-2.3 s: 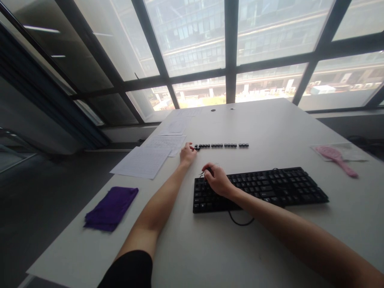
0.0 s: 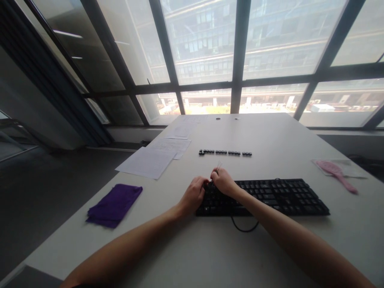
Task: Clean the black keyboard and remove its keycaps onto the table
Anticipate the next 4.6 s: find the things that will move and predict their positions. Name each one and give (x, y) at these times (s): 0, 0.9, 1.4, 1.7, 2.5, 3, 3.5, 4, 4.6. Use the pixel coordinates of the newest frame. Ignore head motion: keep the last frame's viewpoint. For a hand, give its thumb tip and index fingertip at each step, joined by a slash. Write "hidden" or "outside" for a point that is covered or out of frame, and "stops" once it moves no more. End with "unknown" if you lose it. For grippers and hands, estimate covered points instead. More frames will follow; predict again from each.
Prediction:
black keycap: hidden hidden (210, 183) (210, 180) (202, 176) (199, 172) (201, 169) (201, 164) (204, 158)
left hand: (203, 187)/(210, 185) (209, 187)/(212, 187) (213, 189)/(212, 181) (211, 182)/(210, 181) (205, 176)/(204, 175) (201, 174)/(202, 171) (201, 174)/(200, 167) (204, 164)/(205, 163) (204, 160)/(203, 159)

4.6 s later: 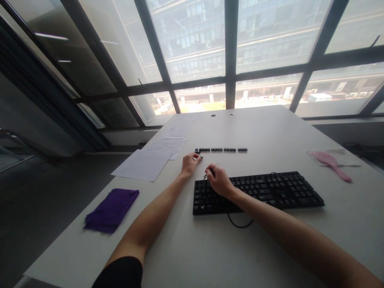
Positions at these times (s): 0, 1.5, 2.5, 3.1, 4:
left hand: (201, 159)/(199, 158) (203, 154)/(198, 157) (203, 154)/(198, 157) (205, 161)/(206, 170) (209, 176)/(210, 183)

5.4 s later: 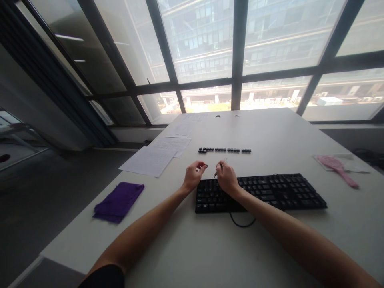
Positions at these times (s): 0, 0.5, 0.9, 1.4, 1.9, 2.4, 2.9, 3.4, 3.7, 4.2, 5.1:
black keycap: (206, 166) (200, 166) (200, 166) (206, 157) (207, 153) stops
left hand: (206, 166)/(206, 167) (201, 164)/(201, 166) (201, 168)/(198, 168) (207, 159)/(205, 159) (209, 155)/(206, 156) (209, 153)/(205, 156) (210, 152)/(208, 151) (208, 152)/(209, 151) (207, 152)/(208, 150) (207, 152)/(208, 150) (211, 177)/(218, 176)

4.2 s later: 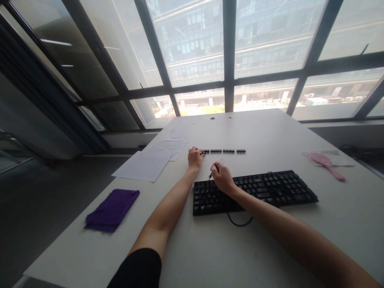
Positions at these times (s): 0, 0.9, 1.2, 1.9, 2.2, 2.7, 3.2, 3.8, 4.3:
wire keycap puller: (213, 172) (218, 169) (215, 169) (221, 172) stops
black keycap: hidden hidden hidden (216, 180) (216, 180) (215, 180) (201, 167) stops
left hand: (203, 154)/(204, 152) (208, 179)/(215, 177) (207, 178)/(212, 177) (215, 182)/(218, 183) (215, 181)/(218, 182) (217, 182)/(217, 180) (202, 168)/(202, 167) stops
right hand: (213, 166)/(212, 171) (215, 170)/(214, 175) (214, 170)/(213, 176) (219, 169)/(218, 175) (223, 166)/(222, 172) (222, 166)/(221, 172) stops

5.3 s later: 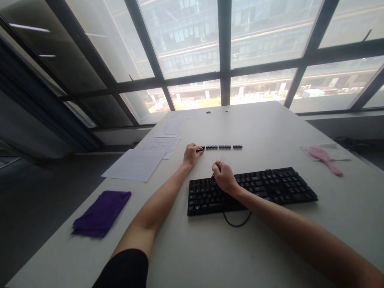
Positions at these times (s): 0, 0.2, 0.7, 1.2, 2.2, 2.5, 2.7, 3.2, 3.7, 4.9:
black keycap: hidden hidden hidden hidden hidden hidden hidden (214, 180) (213, 180) (205, 150)
left hand: (202, 151)/(203, 149) (202, 151)/(202, 148) (204, 150)/(206, 149) (211, 182)/(218, 179) (213, 183)/(216, 181) (219, 185)/(216, 179) (220, 184)/(220, 182) (216, 183)/(218, 178) (213, 181)/(217, 179) (206, 151)/(207, 150)
right hand: (214, 165)/(214, 172) (214, 166)/(213, 171) (219, 161)/(217, 166) (217, 167)/(215, 172) (216, 169)/(214, 174) (215, 171)/(215, 176) (218, 166)/(218, 173) (222, 162)/(221, 170) stops

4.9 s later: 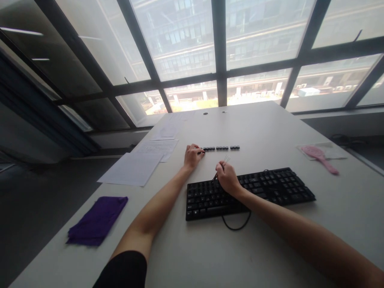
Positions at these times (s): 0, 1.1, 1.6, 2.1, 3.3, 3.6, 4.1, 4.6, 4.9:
black keycap: hidden hidden hidden hidden hidden (219, 180) (216, 178) (206, 159) (208, 152)
left hand: (204, 153)/(205, 152) (202, 153)/(204, 151) (200, 151)/(202, 148) (214, 180)/(219, 182) (222, 187)/(223, 182) (220, 185)/(223, 180) (216, 178)/(217, 176) (206, 160)/(208, 160) (208, 153)/(209, 153)
right hand: (218, 165)/(217, 171) (218, 164)/(217, 171) (222, 162)/(220, 167) (220, 168)/(219, 175) (223, 167)/(222, 174) (225, 165)/(224, 172) stops

